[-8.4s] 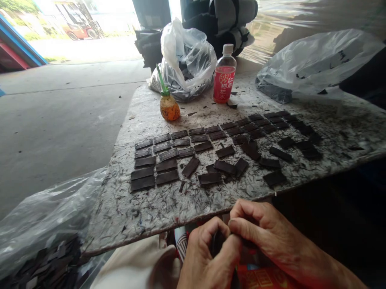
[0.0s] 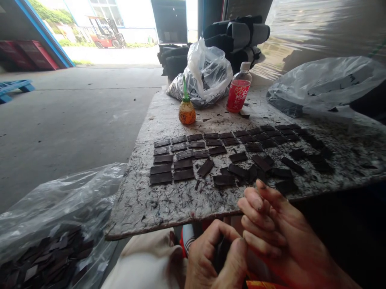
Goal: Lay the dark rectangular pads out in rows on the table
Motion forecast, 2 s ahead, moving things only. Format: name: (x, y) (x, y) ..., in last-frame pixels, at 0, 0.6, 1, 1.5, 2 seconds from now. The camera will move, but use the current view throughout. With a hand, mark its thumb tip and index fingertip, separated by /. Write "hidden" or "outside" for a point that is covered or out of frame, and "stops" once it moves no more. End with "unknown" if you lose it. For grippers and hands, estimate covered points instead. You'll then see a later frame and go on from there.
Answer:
right hand: (256, 184)/(266, 209) (246, 185)/(259, 209) (250, 184)/(258, 208) (253, 185)/(261, 212) (263, 182)/(269, 219)

